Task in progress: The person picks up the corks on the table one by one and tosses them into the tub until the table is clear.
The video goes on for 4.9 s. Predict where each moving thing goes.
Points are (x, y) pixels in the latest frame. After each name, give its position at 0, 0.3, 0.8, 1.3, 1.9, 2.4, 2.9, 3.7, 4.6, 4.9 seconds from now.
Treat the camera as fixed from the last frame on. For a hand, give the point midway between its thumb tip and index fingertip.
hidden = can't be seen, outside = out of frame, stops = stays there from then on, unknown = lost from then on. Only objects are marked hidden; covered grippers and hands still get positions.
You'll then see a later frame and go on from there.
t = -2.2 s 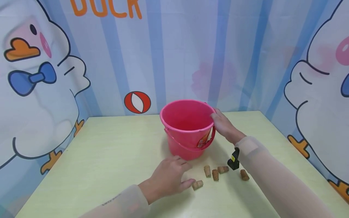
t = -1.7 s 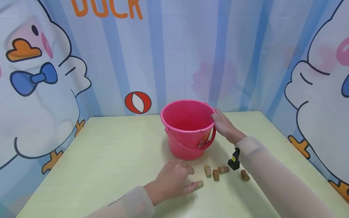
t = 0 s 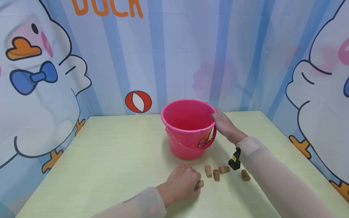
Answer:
light tan cork: (200, 184) (199, 184) (197, 180) (195, 175) (193, 171) (192, 166) (192, 156) (189, 145) (189, 129) (187, 126)
left hand: (194, 180) (193, 180) (192, 176) (194, 171) (192, 168) (193, 164) (193, 156) (190, 145) (188, 131) (187, 127)

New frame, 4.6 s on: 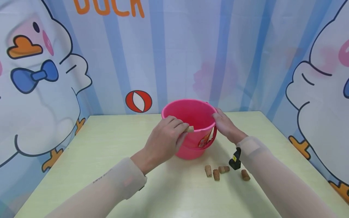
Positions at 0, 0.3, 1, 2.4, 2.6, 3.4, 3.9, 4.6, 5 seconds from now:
light tan cork: (189, 129) (188, 125) (187, 120) hidden hidden hidden hidden hidden hidden
left hand: (189, 131) (187, 126) (186, 122) (183, 116) (180, 114) (171, 109) (170, 109) (169, 112) (170, 113)

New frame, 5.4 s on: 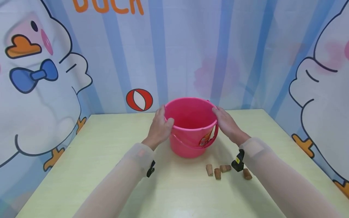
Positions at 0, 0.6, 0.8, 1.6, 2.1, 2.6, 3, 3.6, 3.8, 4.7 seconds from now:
right hand: (209, 108) (214, 111) (215, 114) (217, 125) (214, 135) (214, 145) (216, 153) (218, 162) stops

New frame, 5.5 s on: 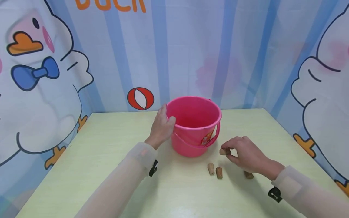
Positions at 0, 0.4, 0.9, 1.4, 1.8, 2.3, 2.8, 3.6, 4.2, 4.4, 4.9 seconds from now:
brown cork: (225, 151) (226, 142) (226, 133) (223, 125) (219, 118) (213, 112) (209, 113) hidden hidden hidden hidden
right hand: (219, 151) (219, 142) (220, 134) (216, 126) (214, 120) (207, 116) (204, 116) (203, 114) (206, 113) (208, 113) (213, 116)

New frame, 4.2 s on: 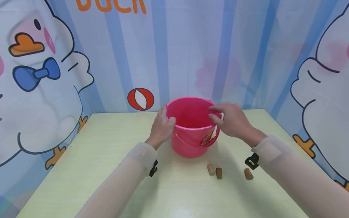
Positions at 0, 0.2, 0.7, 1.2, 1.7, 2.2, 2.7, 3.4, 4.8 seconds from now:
right hand: (206, 113) (208, 113) (213, 116) (216, 121) (217, 128) (217, 136) (215, 141) (214, 155) (213, 169)

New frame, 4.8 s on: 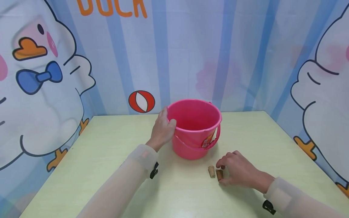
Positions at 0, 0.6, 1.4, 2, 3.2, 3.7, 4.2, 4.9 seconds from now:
reddish-brown cork: (220, 175) (220, 172) (220, 157) (221, 142) (211, 122) (207, 117) (203, 116) hidden
right hand: (214, 172) (215, 170) (215, 157) (215, 142) (206, 125) (202, 120) (198, 119) (198, 116)

